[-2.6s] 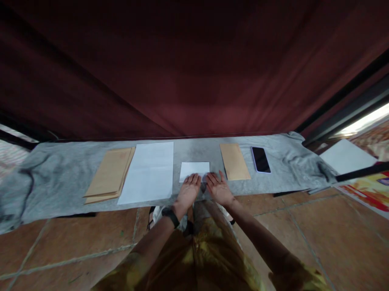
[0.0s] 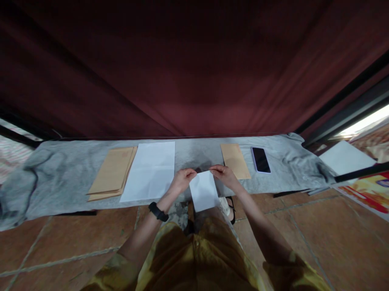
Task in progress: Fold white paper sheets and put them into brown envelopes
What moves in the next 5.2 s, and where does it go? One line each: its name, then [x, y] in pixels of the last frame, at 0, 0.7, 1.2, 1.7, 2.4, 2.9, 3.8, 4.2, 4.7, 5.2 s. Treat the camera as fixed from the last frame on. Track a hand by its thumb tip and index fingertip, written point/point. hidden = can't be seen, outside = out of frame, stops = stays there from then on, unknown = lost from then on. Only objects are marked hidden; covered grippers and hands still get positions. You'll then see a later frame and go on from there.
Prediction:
folded white paper: [204, 191] [199, 170] stops
left hand: [196, 175]/[197, 179] [188, 177]/[187, 177] [187, 179]/[188, 176] [188, 183]/[186, 178] [197, 194]/[195, 184] [197, 195]/[194, 183] [193, 199]/[190, 186] stops
right hand: [210, 171]/[208, 172] [214, 178]/[214, 176] [204, 190]/[201, 181] [198, 195]/[195, 185] [202, 193]/[200, 183] [211, 192]/[210, 181] [188, 185]/[184, 178] [187, 178]/[184, 172] [187, 181]/[185, 174] [201, 193]/[197, 183]

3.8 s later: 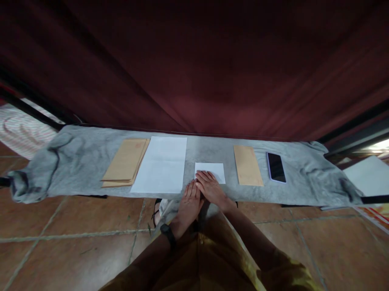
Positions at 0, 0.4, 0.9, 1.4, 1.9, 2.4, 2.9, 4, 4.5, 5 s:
right hand: [197, 184]/[194, 176] [197, 177]/[194, 169] [197, 179]/[195, 172] [210, 194]/[207, 183] [222, 196]/[219, 184] [225, 195]/[221, 184] [210, 195]/[208, 184] [217, 196]/[215, 184] [218, 179]/[213, 173] [216, 180]/[217, 180]

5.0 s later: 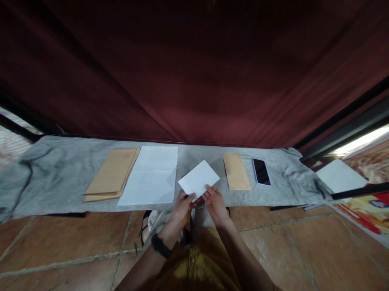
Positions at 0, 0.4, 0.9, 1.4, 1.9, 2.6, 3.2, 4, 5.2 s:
left hand: [197, 193]/[195, 191] [192, 188]/[190, 185] [187, 187]/[186, 180] [208, 205]/[208, 191] [202, 206]/[207, 191] [197, 208]/[195, 191] [197, 207]/[195, 191] [198, 209]/[198, 193] [103, 195]/[93, 192]
right hand: [207, 186]/[208, 186] [213, 187]/[213, 192] [212, 189]/[212, 197] unknown

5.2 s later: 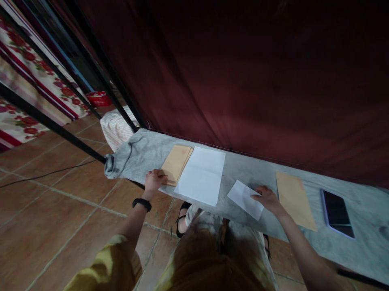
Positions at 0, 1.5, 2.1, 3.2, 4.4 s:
folded white paper: [246, 199] [254, 193] [256, 191] stops
brown envelope: [174, 163] [162, 154] [208, 180] [219, 191] [219, 192]
left hand: [166, 177]/[161, 173] [152, 169]/[148, 172] [226, 202]/[219, 203] [223, 214]/[231, 184] [225, 215]/[235, 185]
right hand: [253, 196]/[255, 195] [266, 196]/[264, 193] [250, 201]/[244, 196] [241, 204]/[238, 203] [244, 206]/[245, 199]

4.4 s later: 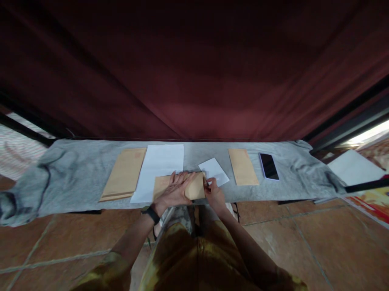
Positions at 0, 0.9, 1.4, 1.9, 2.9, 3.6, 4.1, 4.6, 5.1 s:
left hand: [191, 205]/[194, 174] [192, 204]/[198, 176] [186, 202]/[191, 173] [186, 197]/[192, 171] [183, 200]/[187, 174] [183, 201]/[191, 173] [184, 201]/[190, 174] [182, 199]/[188, 173] [182, 198]/[188, 172]
right hand: [206, 190]/[206, 183] [197, 185]/[193, 183] [198, 182]/[194, 180] [198, 179]/[196, 178] [197, 183]/[195, 182] [197, 182]/[194, 179] [201, 185]/[200, 183] [221, 173]/[221, 169] [220, 177]/[220, 176]

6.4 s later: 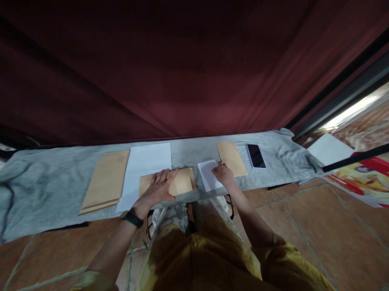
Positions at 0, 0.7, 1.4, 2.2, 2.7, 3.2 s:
folded white paper: [210, 175] [212, 168] [206, 171] [204, 173] [200, 177] hidden
right hand: [215, 170]/[218, 166] [220, 166]/[222, 169] [211, 175]/[213, 174] [208, 180]/[210, 181] [200, 184]/[201, 188] unknown

